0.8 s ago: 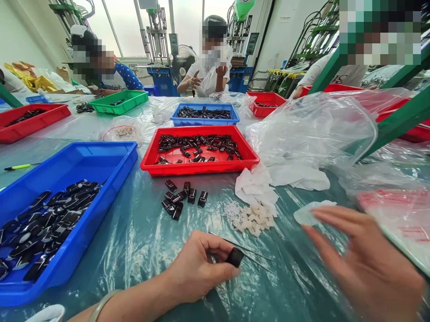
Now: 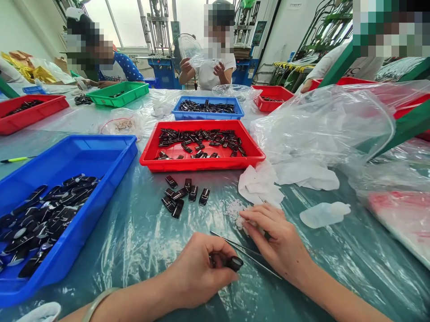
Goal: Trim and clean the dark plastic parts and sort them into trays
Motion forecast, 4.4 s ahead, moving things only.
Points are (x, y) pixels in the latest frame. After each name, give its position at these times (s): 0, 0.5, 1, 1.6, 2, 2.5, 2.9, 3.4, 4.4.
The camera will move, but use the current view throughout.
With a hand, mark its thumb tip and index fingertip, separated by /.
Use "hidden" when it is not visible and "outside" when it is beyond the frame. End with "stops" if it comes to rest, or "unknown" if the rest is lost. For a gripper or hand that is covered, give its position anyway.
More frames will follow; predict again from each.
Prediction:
black plastic part: (234, 263) (231, 261) (229, 261) (229, 261) (231, 258) (227, 251) (228, 253) stops
small white oval insert: hidden (240, 247) (230, 257) (231, 257) (232, 253) (230, 244) (231, 247) (232, 247) hidden
tiny translucent plastic piece: hidden hidden hidden hidden hidden hidden hidden (229, 211) (229, 246)
left hand: (236, 278)/(238, 273) (233, 274)/(236, 268) (230, 271)/(237, 269) (231, 271)/(234, 273) (233, 268)/(233, 268) (230, 265)/(230, 260) (226, 268)/(228, 262) stops
right hand: (248, 221)/(239, 219) (250, 250)/(240, 248) (244, 262)/(228, 260) (247, 269)/(227, 261) (249, 257)/(232, 251) (237, 221)/(233, 224) (229, 212)/(223, 216) (237, 214)/(234, 218) (240, 248)/(227, 252)

